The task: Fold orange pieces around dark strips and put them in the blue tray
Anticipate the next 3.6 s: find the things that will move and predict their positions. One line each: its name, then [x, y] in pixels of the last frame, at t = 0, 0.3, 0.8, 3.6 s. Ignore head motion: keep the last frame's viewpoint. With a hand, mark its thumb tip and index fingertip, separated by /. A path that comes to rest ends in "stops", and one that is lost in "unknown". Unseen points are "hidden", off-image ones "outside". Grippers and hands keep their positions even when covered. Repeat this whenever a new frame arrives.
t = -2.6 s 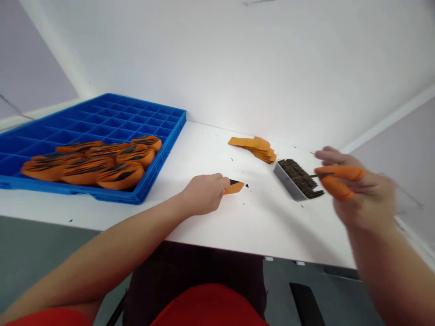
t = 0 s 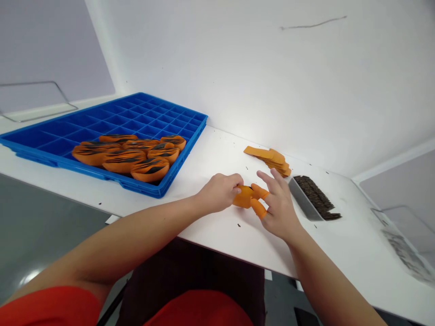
orange piece with dark lining: [243, 197] [244, 200] [247, 198] [178, 136]
left hand: [237, 188]/[240, 188] [239, 188]/[240, 192] [245, 194]/[238, 198] [172, 144]/[170, 147]
right hand: [255, 198]/[251, 187] [252, 196]/[250, 195] [257, 195]/[257, 200] [263, 205]/[263, 194]

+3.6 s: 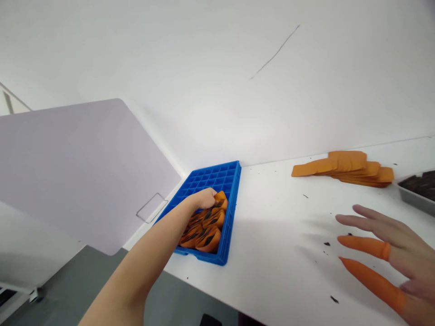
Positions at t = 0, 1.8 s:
left hand: [218, 205]/[218, 208] [216, 201]/[225, 201]

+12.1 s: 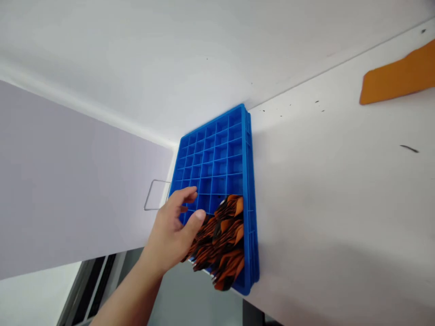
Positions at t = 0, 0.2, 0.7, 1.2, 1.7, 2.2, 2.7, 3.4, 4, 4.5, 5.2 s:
orange piece with dark lining: hidden hidden hidden [391, 73] [391, 73] [385, 84] outside outside outside outside outside
left hand: [203, 209]/[198, 189] [188, 255]/[187, 231] unknown

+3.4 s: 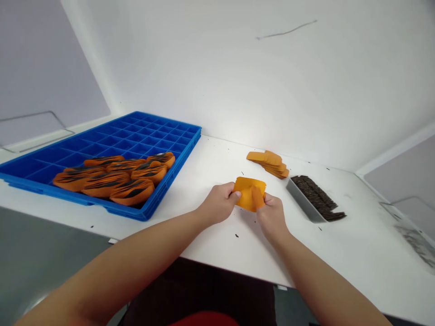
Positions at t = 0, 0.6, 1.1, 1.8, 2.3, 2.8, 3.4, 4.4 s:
orange piece with dark lining: [249, 193] [252, 198] [250, 203] [248, 207] [242, 209] [240, 204] [231, 189] [232, 188]
left hand: [239, 193]/[242, 196] [242, 200]/[244, 175] [235, 202]/[248, 188] [236, 205]/[241, 203] [238, 209]/[233, 202] [234, 200]/[232, 205] [217, 193]/[222, 194] [221, 190]/[223, 195]
right hand: [249, 190]/[254, 206] [249, 193]/[249, 201] [242, 202]/[247, 209] [240, 205]/[243, 212] [241, 207]/[245, 216] [246, 198]/[248, 207] [346, 212]/[345, 205] [348, 213]/[337, 211]

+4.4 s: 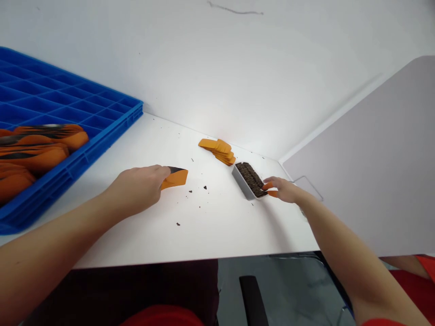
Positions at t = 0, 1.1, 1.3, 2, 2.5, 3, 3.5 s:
orange piece with dark lining: [175, 177] [179, 182] [183, 185] [183, 188] [183, 187] stops
thin dark strip: [262, 191] [276, 174] [224, 181] [190, 179] [190, 177] [190, 174] [186, 177]
left hand: [157, 179]/[161, 185] [156, 187]/[166, 185] [160, 191]/[170, 188] [163, 190]/[172, 188] [163, 188]/[179, 183] [164, 186]/[176, 177] [166, 186]/[177, 172]
right hand: [270, 192]/[264, 191] [279, 175]/[276, 171] [237, 183]/[234, 176] [202, 186]/[197, 173] [202, 178]/[199, 173] [202, 176]/[199, 173] [196, 178]/[191, 176]

